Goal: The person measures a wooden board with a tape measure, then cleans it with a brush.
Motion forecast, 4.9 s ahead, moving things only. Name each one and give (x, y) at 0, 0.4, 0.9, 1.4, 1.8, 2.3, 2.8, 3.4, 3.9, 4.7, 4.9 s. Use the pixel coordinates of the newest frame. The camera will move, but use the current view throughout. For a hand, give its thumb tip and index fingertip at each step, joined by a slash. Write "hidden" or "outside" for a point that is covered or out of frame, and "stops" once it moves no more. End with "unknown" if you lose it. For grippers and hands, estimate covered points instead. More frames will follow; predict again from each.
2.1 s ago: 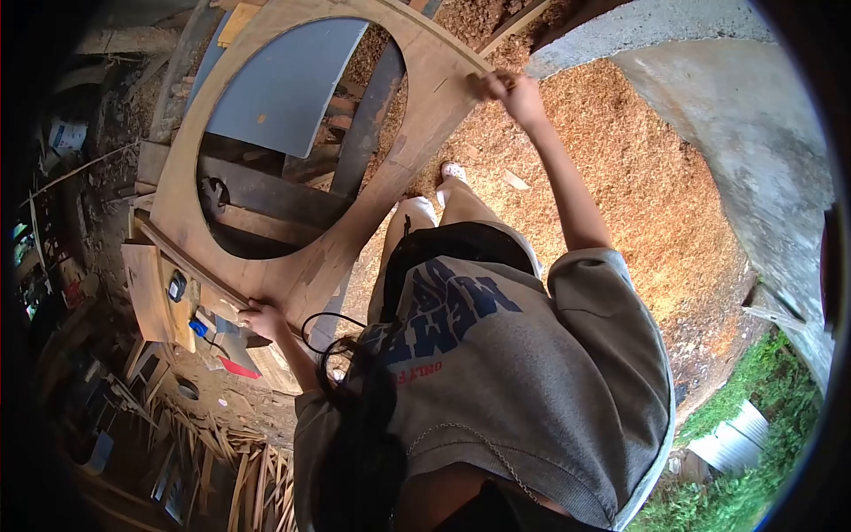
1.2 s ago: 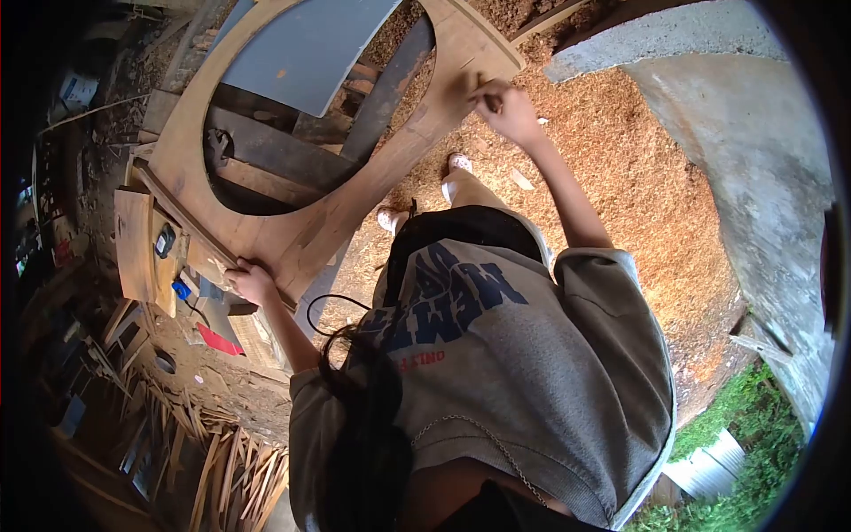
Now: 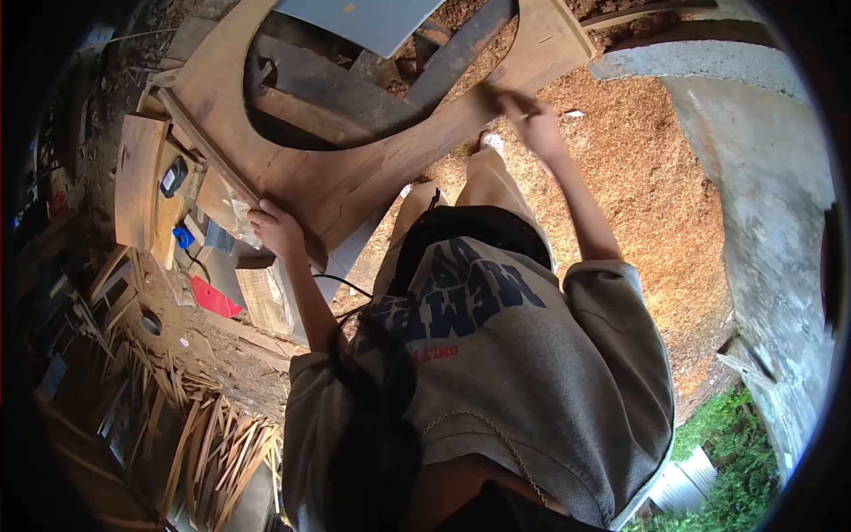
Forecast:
wooden-handled paintbrush: (500, 98) (407, 164) (351, 209) (314, 233) (299, 243) (350, 215) (444, 147) (578, 64) (619, 50) (593, 18) (612, 52)
left hand: (265, 199)/(261, 212) (265, 202)/(260, 210) (266, 205)/(261, 202) (292, 245)/(291, 252) (300, 247)/(303, 253) (300, 247)/(303, 248) (299, 245)/(300, 239) (298, 246)/(294, 247) (292, 251)/(290, 260) (292, 248)/(291, 263) (296, 245)/(294, 260)
right hand: (502, 105)/(496, 95) (420, 172)/(414, 160) (365, 211)/(358, 200) (327, 238)/(319, 227) (308, 245)/(306, 233) (366, 218)/(357, 206) (453, 153)/(448, 142) (577, 65)/(570, 61) (619, 44)/(615, 40) (600, 17)/(591, 16) (614, 42)/(606, 42)

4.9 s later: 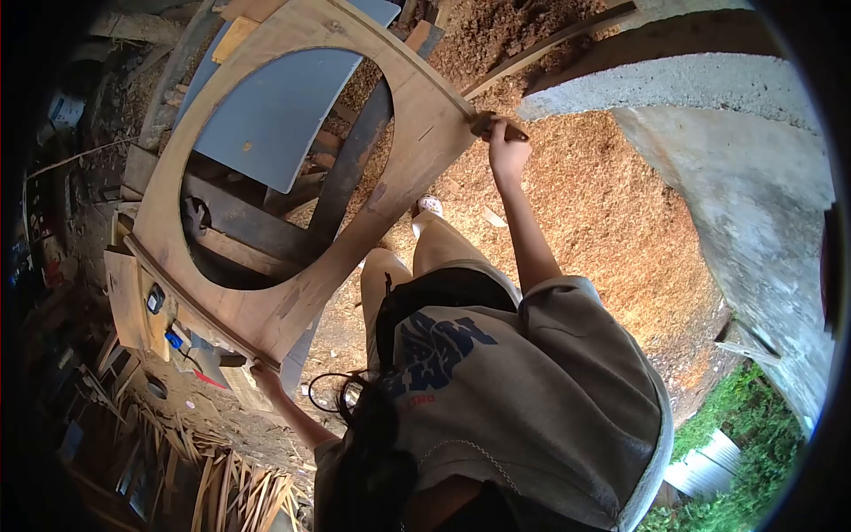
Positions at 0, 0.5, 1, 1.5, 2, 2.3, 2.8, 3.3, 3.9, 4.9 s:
wooden-handled paintbrush: (495, 128) (492, 118) (452, 83) (390, 18) (390, 8) outside (413, 50) (403, 66) (356, 28) outside
left hand: (255, 356)/(258, 363) (256, 357)/(258, 365) (256, 358)/(257, 360) (257, 359)/(258, 360) (259, 363)/(262, 369) (259, 363)/(259, 371) (322, 120)/(309, 89) (408, 73)/(408, 67) (361, 35)/(343, 39) outside/(280, 1)
right hand: (494, 116)/(488, 117) (492, 105)/(482, 104) (454, 72)/(457, 75) (384, 13)/(387, 19) outside/(381, 7) outside (416, 42)/(412, 48) (449, 95)/(460, 83) (473, 115)/(473, 113) (472, 124)/(468, 124)

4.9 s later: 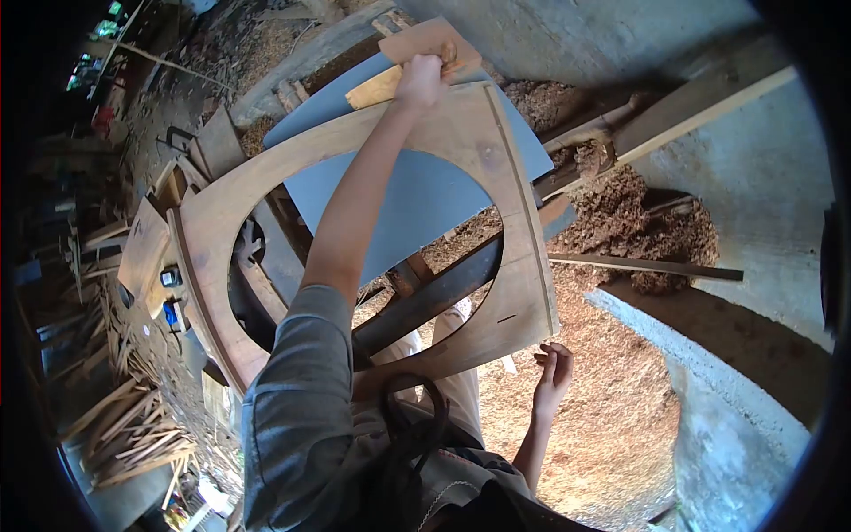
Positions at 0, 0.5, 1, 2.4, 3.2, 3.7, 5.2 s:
wooden-handled paintbrush: (444, 60) (426, 75) (442, 211) (226, 183) (255, 180) (358, 132) (186, 179)
left hand: (466, 91)/(450, 84) (441, 80)/(428, 85) (442, 213)/(442, 199) (223, 354)/(218, 359) stops
right hand: (554, 352)/(550, 346) (546, 352)/(543, 345) (500, 312)/(516, 285) (214, 195)/(222, 193) (250, 184)/(262, 182) (351, 135)/(368, 132) (178, 196)/(189, 197)

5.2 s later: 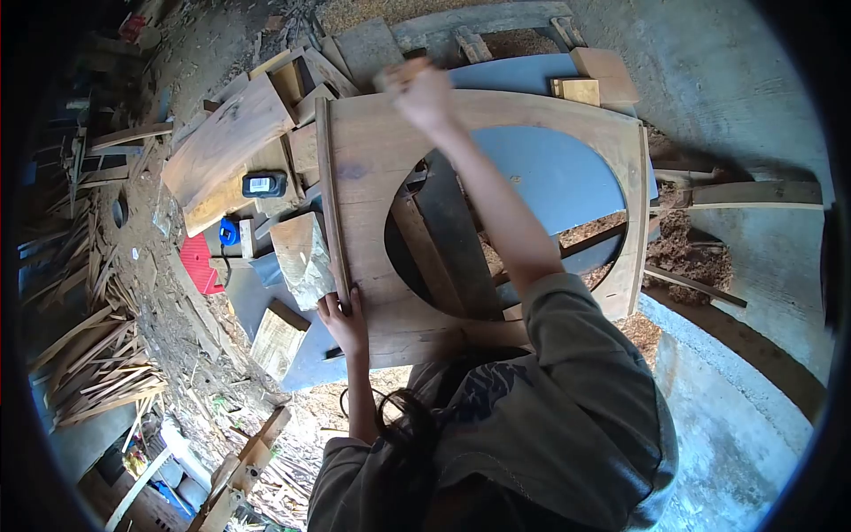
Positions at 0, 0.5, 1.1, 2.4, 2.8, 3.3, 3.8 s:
wooden-handled paintbrush: (404, 72) (472, 69) (522, 95) (655, 131) (646, 174) (666, 131) (655, 131)
right hand: (382, 85)/(392, 93) (455, 76)/(462, 82) (518, 95)/(519, 97) (654, 139)/(653, 135) (644, 177)/(640, 172) (662, 132)/(662, 137) (649, 132)/(655, 140)

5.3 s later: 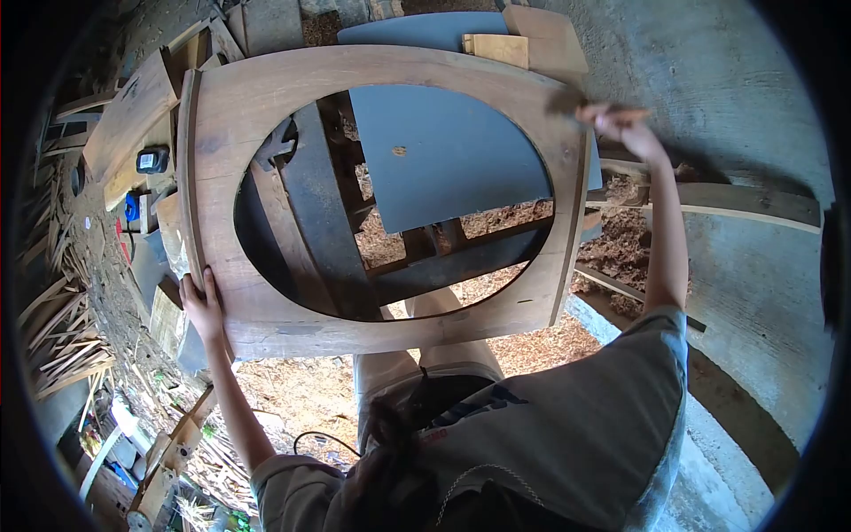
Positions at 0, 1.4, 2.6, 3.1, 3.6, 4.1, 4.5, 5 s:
wooden-handled paintbrush: (593, 110) (570, 99) (467, 50) (557, 73) (547, 92) (590, 151) (574, 262) (551, 372)
left hand: (206, 270)/(199, 283) (207, 269)/(200, 281) (206, 271)/(198, 283) (203, 273)/(197, 285) (207, 273)/(200, 289) (207, 272)/(200, 283) (209, 273)/(200, 277) (212, 270)/(192, 263)
right hand: (597, 121)/(590, 118) (572, 99)/(572, 95) (459, 40)/(460, 46) (530, 52)/(534, 66) (538, 80)/(540, 85) (587, 146)/(587, 148) (580, 253)/(578, 253) (558, 362)/(556, 362)

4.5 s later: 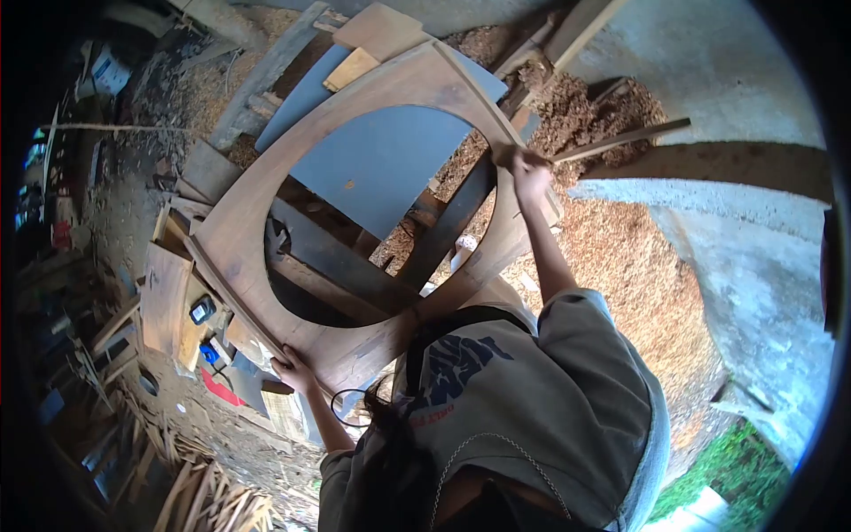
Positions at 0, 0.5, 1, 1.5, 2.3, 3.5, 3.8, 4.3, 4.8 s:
wooden-handled paintbrush: (517, 157) (581, 251) (580, 251) (471, 90) (488, 117) (561, 223) (554, 222) (550, 226) (551, 244)
left hand: (285, 346)/(281, 355) (287, 345)/(272, 352) (287, 346)/(276, 353) (284, 348)/(271, 358) (284, 347)/(272, 355) (284, 344)/(267, 353) (287, 348)/(269, 358) (454, 237)/(459, 221) (545, 222)/(553, 223)
right hand: (514, 147)/(516, 149) (578, 240)/(580, 241) (578, 242)/(576, 241) (469, 87)/(469, 88) (489, 112)/(490, 111) (560, 219)/(560, 218) (556, 220)/(556, 218) (551, 239)/(551, 234) (552, 246)/(563, 236)

